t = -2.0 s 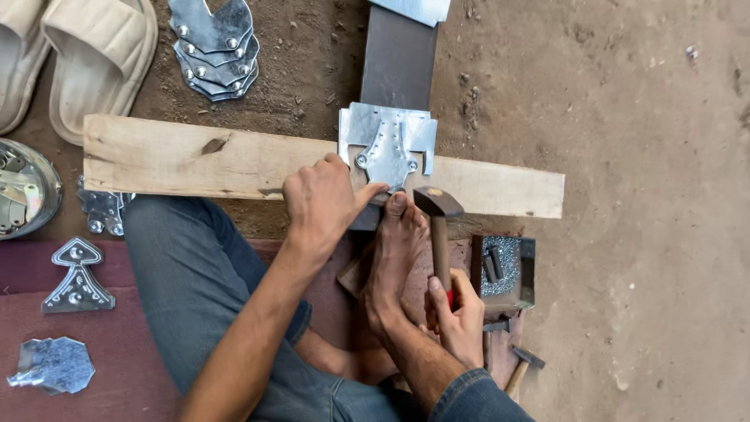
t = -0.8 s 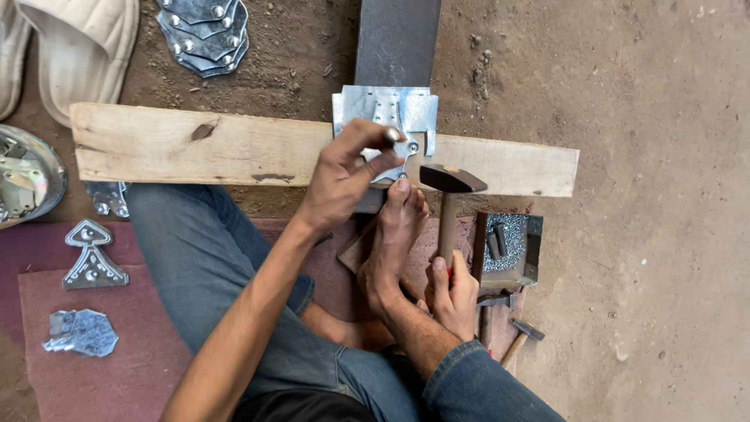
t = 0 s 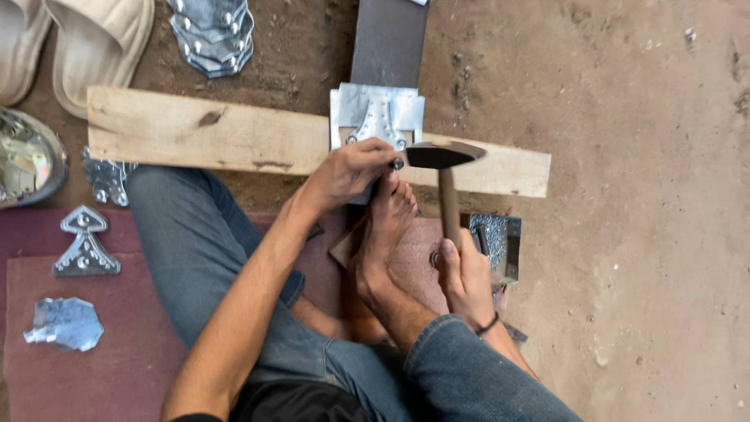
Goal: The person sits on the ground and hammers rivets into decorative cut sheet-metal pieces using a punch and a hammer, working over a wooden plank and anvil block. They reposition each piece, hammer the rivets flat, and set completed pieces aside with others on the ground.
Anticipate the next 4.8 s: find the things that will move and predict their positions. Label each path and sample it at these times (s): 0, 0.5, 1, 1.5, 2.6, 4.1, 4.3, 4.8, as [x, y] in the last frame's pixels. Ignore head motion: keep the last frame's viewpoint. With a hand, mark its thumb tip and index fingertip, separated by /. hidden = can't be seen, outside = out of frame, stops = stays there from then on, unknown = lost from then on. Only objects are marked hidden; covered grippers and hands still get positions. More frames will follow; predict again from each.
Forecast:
steel hammer with red-tipped wooden handle: [449, 202] [696, 333] [464, 199] [436, 195] [510, 198] [614, 230] [483, 163] [478, 173]
steel rod punch: [395, 164] [388, 157] [321, 108] [319, 91] [402, 135] stops
riveted decorative sheet-metal piece: [377, 123] [377, 123] [383, 119] [400, 129] [398, 145] stops
left hand: [382, 166]/[397, 155] [378, 162]/[390, 148] [359, 119]/[330, 106] [370, 107]/[325, 97] [394, 145]/[407, 128] [395, 145]/[405, 133] stops
right hand: [451, 240]/[445, 251] [641, 306]/[597, 291] [458, 244]/[449, 259] [430, 231]/[429, 232] [495, 249]/[481, 248] [569, 236]/[529, 237] [483, 222]/[469, 238] [470, 230]/[462, 242]

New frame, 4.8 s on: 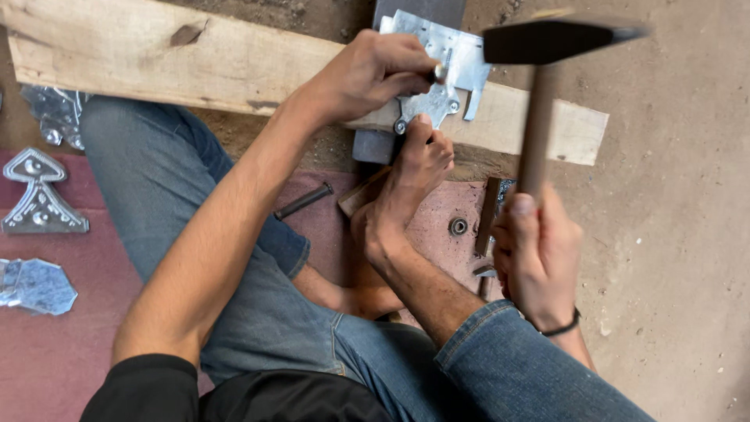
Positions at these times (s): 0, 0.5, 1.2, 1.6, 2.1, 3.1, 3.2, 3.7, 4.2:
steel hammer with red-tipped wooden handle: [537, 127] [538, 136] [670, 257] [637, 254] [591, 186] [627, 265] [607, 199] [529, 146] [528, 144]
steel rod punch: [435, 74] [426, 84] [428, 86] [429, 87] [431, 91] [433, 94] [433, 96] [432, 102] [430, 87]
left hand: [429, 86]/[445, 69] [414, 95]/[433, 73] [414, 96]/[427, 82] [412, 97]/[430, 79] [414, 100]/[430, 85] [414, 108]/[432, 92] [415, 109]/[432, 94] [417, 110]/[429, 97] [416, 101]/[436, 86]
right hand: [518, 200]/[501, 213] [527, 213]/[510, 224] [659, 246]/[598, 251] [633, 211]/[586, 265] [564, 210]/[530, 241] [598, 220]/[558, 242] [557, 223]/[534, 246] [542, 209]/[525, 237] [536, 217]/[522, 237]

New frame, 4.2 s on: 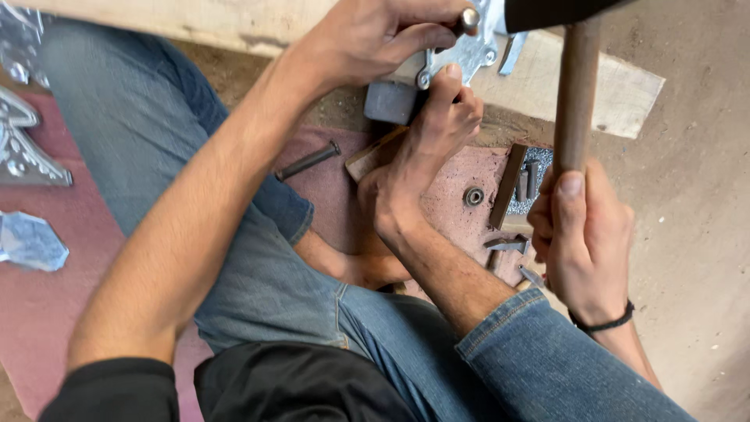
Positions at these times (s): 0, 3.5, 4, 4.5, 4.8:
steel hammer with red-tipped wooden handle: [577, 100] [559, 125] [495, 137] [747, 141] [582, 85]
steel rod punch: [464, 21] hidden outside [491, 7] [495, 15]
riveted decorative sheet-metal piece: [478, 29] outside [428, 52] stops
left hand: [446, 40]/[471, 21] outside outside [475, 20]/outside [476, 24]/[499, 13]
right hand: [575, 188]/[552, 209] [543, 194]/[512, 212] [483, 176]/[480, 177] [537, 100]/[508, 111] [540, 122]/[515, 139]

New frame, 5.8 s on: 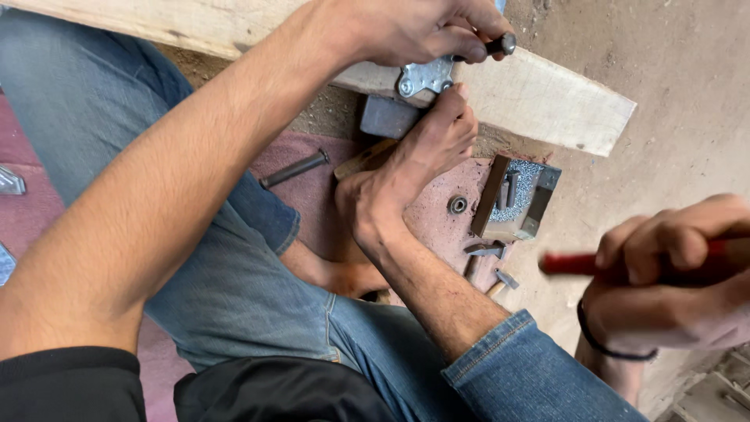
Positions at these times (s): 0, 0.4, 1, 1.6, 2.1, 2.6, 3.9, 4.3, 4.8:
steel hammer with red-tipped wooden handle: [721, 256] [702, 236] [700, 172] [578, 127] [630, 130] [696, 192] [706, 184] [684, 231] [697, 210]
steel rod punch: [498, 46] [500, 50] [501, 55] [501, 62] [505, 53] [508, 46] [511, 48] stops
left hand: [484, 58]/[502, 48] [484, 63]/[500, 53] [487, 69]/[505, 60] [487, 75]/[502, 64] [490, 63]/[499, 58] [496, 57]/[489, 54] [506, 62]/[510, 61] stops
right hand: [663, 207]/[613, 229] [667, 209]/[608, 223] [655, 198]/[606, 201] [598, 187]/[559, 215] [586, 200]/[554, 209] [663, 210]/[635, 223] [660, 215]/[613, 228] [645, 164]/[619, 178] [645, 184]/[594, 216]

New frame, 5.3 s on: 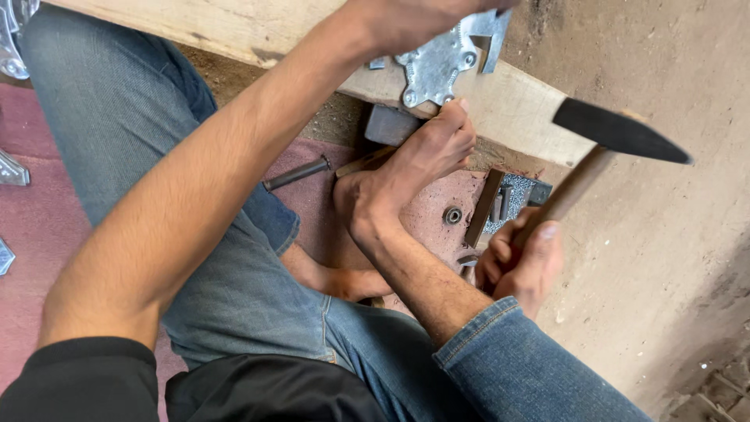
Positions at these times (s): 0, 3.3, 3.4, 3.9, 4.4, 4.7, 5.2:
steel hammer with red-tipped wooden handle: [577, 185] [533, 222] [489, 229] [466, 213] stops
steel rod punch: hidden hidden [393, 96] [343, 140] [304, 174] stops
riveted decorative sheet-metal piece: [441, 49] [441, 49] [441, 49] [455, 21] outside outside outside
wooden block mallet: [361, 163] [361, 163] [361, 163] [361, 163] [361, 163] [414, 196] outside
right hand: [558, 225]/[522, 227] [514, 159]/[489, 163] [460, 127]/[451, 131] [437, 108]/[444, 106] [434, 113]/[434, 115] [444, 131]/[441, 133] [637, 212]/[594, 186]

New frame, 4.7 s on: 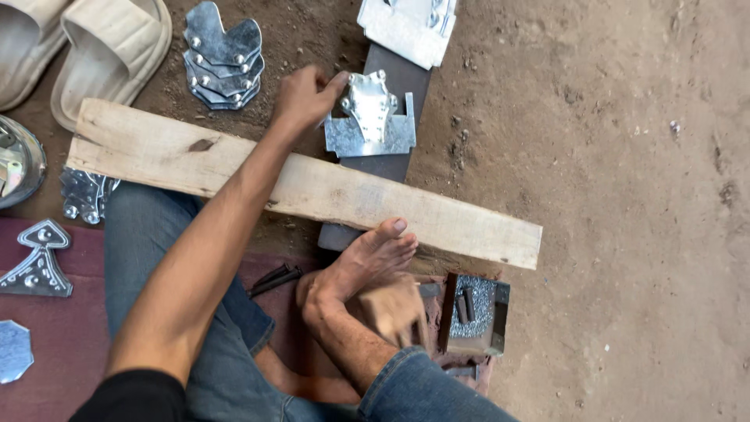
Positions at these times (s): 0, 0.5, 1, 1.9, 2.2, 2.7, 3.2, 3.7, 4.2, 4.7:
riveted decorative sheet-metal piece: [370, 117] [374, 117] [376, 119] [384, 121] [384, 125] [383, 124] [383, 123] [382, 128] [379, 128] [378, 135]
wooden block mallet: [391, 305] outside outside outside [489, 52] [496, 77] [646, 57] [663, 85] [430, 139] [712, 143]
left hand: [359, 85]/[338, 93] [363, 121]/[347, 121] [368, 120]/[346, 120] [373, 121]/[352, 110] [373, 125]/[354, 117] [370, 128]/[356, 122] [362, 130]/[346, 123] [354, 132]/[341, 126] [356, 133]/[339, 129] [362, 138]/[331, 130]
right hand: [397, 245]/[400, 247] [518, 285]/[491, 270] [511, 241]/[491, 235] [526, 262]/[504, 253] [451, 190]/[439, 200] [450, 227]/[439, 235] [499, 255]/[476, 251] [479, 247]/[460, 251] [425, 261]/[427, 268] [475, 246]/[466, 242]

